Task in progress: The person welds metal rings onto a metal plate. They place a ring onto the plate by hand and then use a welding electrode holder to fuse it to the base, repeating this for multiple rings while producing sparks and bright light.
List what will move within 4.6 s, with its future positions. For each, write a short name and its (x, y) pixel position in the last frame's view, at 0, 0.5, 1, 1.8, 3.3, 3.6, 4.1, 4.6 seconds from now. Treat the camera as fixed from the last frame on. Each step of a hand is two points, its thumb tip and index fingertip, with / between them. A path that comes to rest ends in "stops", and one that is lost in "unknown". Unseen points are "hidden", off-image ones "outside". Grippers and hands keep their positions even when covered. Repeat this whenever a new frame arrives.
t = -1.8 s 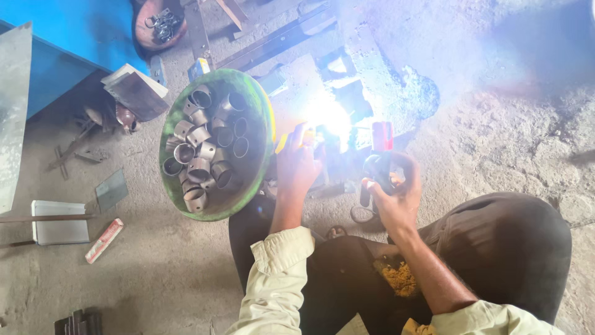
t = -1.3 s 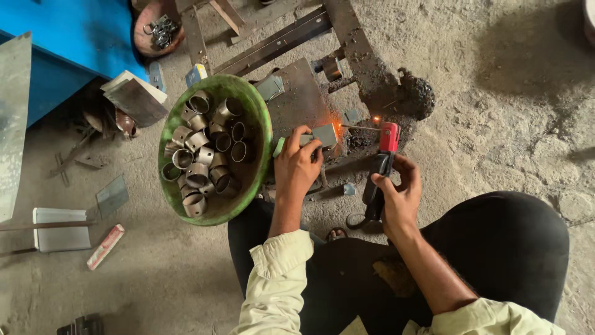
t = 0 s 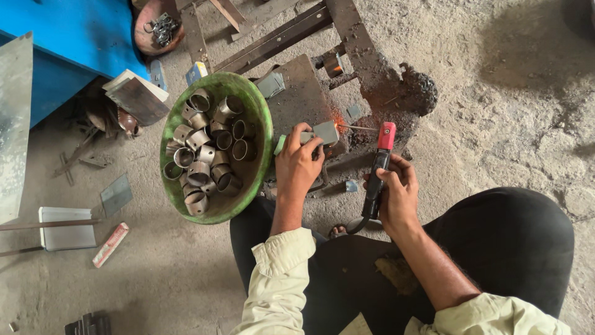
red and black electrode holder: (379, 167) (380, 166) (407, 163) (368, 174) hidden (317, 194) stops
left hand: (321, 149)/(320, 143) (322, 148)/(321, 142) (322, 147)/(319, 143) (285, 145)/(283, 136) (222, 155)/(212, 146) (226, 157)/(214, 147) (226, 157)/(214, 148) (246, 150)/(233, 137)
right hand: (381, 171)/(390, 156) (384, 171)/(387, 156) (417, 166)/(412, 152) (371, 195)/(374, 163) (331, 219)/(312, 197) (331, 206)/(312, 193) stops

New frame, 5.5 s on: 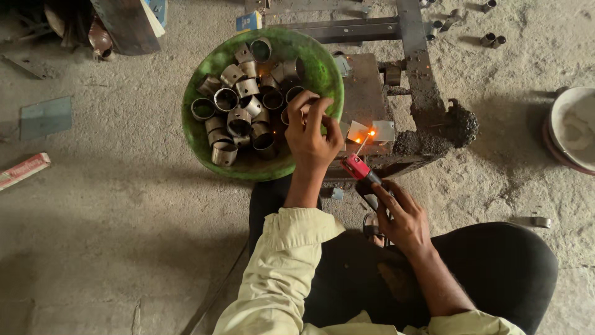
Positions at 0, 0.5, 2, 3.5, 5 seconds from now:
red and black electrode holder: (370, 183) (375, 190) (484, 169) (501, 173) (493, 168)
short steel ring: hidden hidden (358, 168) (380, 103) (372, 103)
small square metal plate: (358, 132) (358, 132) (358, 132) (367, 139) (375, 98)
left hand: (320, 113)/(328, 98) (286, 114)/(273, 87) (360, 171)/(362, 172) (363, 145)/(373, 122) (370, 109)/(369, 89)
right hand: (381, 202)/(375, 182) (383, 205)/(389, 191) (464, 180)/(493, 181) (484, 183)/(508, 186) (476, 180)/(499, 181)

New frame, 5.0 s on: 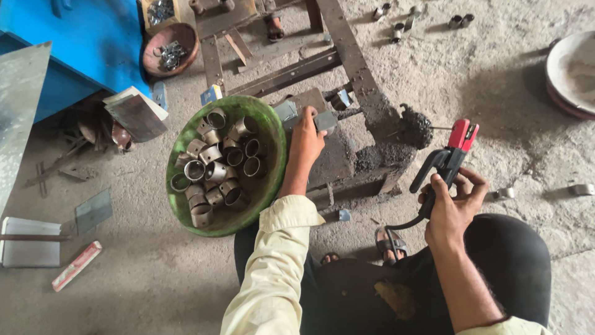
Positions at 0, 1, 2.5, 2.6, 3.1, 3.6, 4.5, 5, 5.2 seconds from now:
red and black electrode holder: (450, 161) (415, 169) (376, 172) (375, 172) (375, 174) (375, 172) (379, 171) stops
short steel ring: (324, 126) (334, 149) hidden hidden hidden hidden hidden hidden hidden
small square metal plate: (324, 120) (336, 143) (336, 144) (336, 144) (336, 144) (336, 144) (338, 145) (341, 144) (342, 143)
left hand: (325, 131)/(315, 114) (339, 157)/(321, 134) (330, 159)/(329, 153) stops
right hand: (435, 177)/(461, 173) (406, 188)/(429, 176) (360, 193)/(388, 170) (359, 193)/(387, 171) (361, 195)/(385, 171) (359, 193)/(388, 170) (361, 192)/(390, 169) (361, 193)/(389, 170) (367, 192)/(393, 170)

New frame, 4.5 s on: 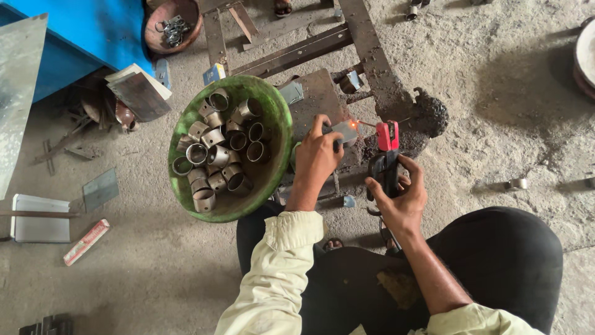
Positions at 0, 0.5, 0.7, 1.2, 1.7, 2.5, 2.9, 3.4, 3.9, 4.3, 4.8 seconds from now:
red and black electrode holder: (388, 159) (388, 161) (389, 160) (392, 160) (395, 161) (342, 186) (340, 186) (345, 186) (342, 185) (346, 184) (350, 183)
left hand: (339, 144)/(339, 139) (343, 143)/(342, 138) (341, 144)/(339, 139) (346, 141)/(337, 136) (342, 145)/(342, 139) (238, 131)/(218, 120) (235, 128)/(217, 120) (239, 130)/(218, 118) stops
right hand: (369, 181)/(399, 157) (368, 182)/(398, 158) (375, 180)/(402, 158) (376, 178)/(403, 156) (376, 181)/(407, 159) (346, 201)/(339, 182) (345, 203)/(337, 183) (349, 201)/(344, 184) (348, 201)/(338, 183) (350, 200)/(342, 180) (355, 198)/(350, 180)

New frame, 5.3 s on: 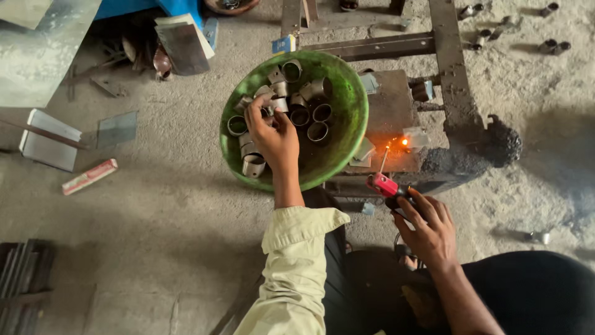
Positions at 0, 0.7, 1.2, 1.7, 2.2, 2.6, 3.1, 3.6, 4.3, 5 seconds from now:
red and black electrode holder: (399, 198) (406, 187) (444, 179) (459, 177) (480, 178) (505, 177) (491, 178) (487, 175) (482, 174) (467, 176)
small square metal plate: (415, 138) (415, 138) (415, 138) (415, 138) (408, 110) (403, 88) stops
short steel ring: hidden hidden (263, 126) (280, 117) (447, 118) (408, 158) (401, 147) stops
small square metal plate: hidden hidden hidden hidden hidden hidden hidden (351, 141) (374, 139) (394, 144)
left hand: (278, 109)/(267, 95) (258, 136)/(240, 118) (259, 138)/(255, 127) (271, 130)/(274, 120) (409, 126)/(423, 123) (388, 145)/(393, 148) (354, 155)/(354, 126) (350, 163)/(345, 137) (377, 144)/(380, 140) (391, 155)/(382, 131)
right hand: (394, 214)/(397, 197) (397, 206)/(412, 188) (418, 197)/(456, 179) (430, 194)/(472, 179) (447, 190)/(497, 180) (472, 185)/(520, 183) (460, 184)/(505, 180) (455, 183)/(499, 178) (452, 185)/(494, 178) (442, 187)/(482, 178)

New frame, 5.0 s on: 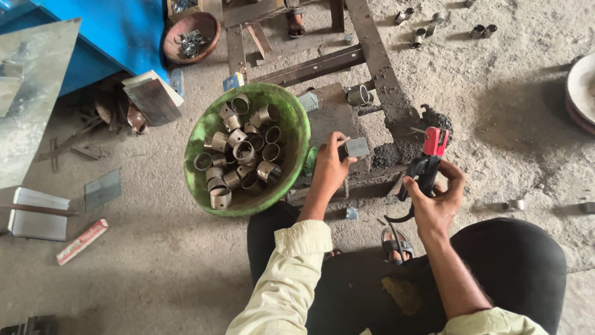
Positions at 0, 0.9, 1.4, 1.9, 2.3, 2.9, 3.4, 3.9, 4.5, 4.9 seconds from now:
red and black electrode holder: (428, 165) (405, 172) (397, 173) (394, 174) (392, 174) (393, 174) (392, 175) (393, 174) (367, 193) (358, 194)
left hand: (357, 158)/(343, 137) (355, 157)/(340, 140) (355, 157)/(342, 139) (352, 159)/(349, 152) (348, 163)/(350, 152) (349, 164)/(350, 153) (348, 165)/(347, 155) (349, 163)/(346, 140) (314, 145)/(315, 130) (290, 148)/(287, 133)
right hand: (406, 179)/(442, 163) (387, 189)/(418, 168) (380, 192)/(409, 169) (376, 193)/(405, 169) (375, 194)/(402, 169) (375, 195)/(403, 169) (374, 195)/(399, 169) (377, 193)/(401, 171) (363, 212)/(373, 186) (360, 212)/(359, 190)

